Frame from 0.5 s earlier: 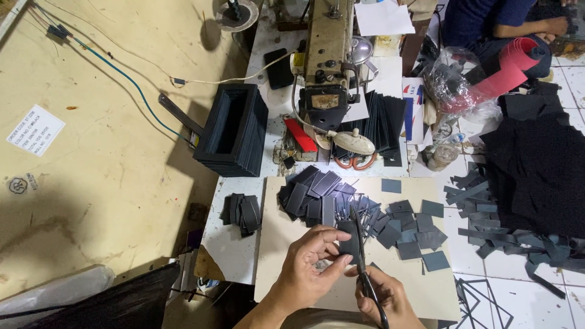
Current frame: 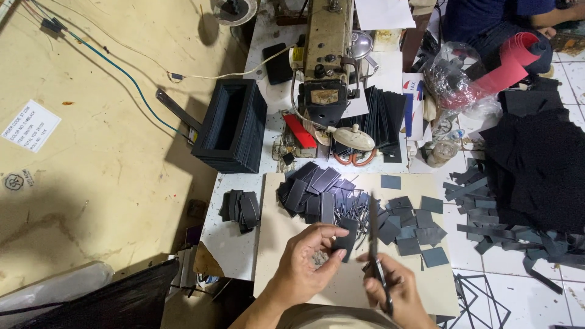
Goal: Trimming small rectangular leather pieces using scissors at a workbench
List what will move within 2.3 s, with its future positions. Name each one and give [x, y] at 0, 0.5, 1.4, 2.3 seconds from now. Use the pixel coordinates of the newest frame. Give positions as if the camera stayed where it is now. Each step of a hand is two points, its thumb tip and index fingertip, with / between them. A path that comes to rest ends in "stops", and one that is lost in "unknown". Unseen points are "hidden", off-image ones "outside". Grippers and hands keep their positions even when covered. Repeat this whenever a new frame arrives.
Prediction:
large black scissors: [376, 256] [392, 224] [356, 260] [359, 260]
small dark rectangular leather piece: [346, 238] [349, 228] [335, 207] [337, 209]
left hand: [344, 255]/[347, 234] [353, 247]/[331, 214] [339, 229]/[335, 211] [342, 230]/[338, 214]
right hand: [364, 284]/[356, 262] [362, 246]/[368, 232] [360, 294]/[339, 265] [356, 293]/[344, 270]

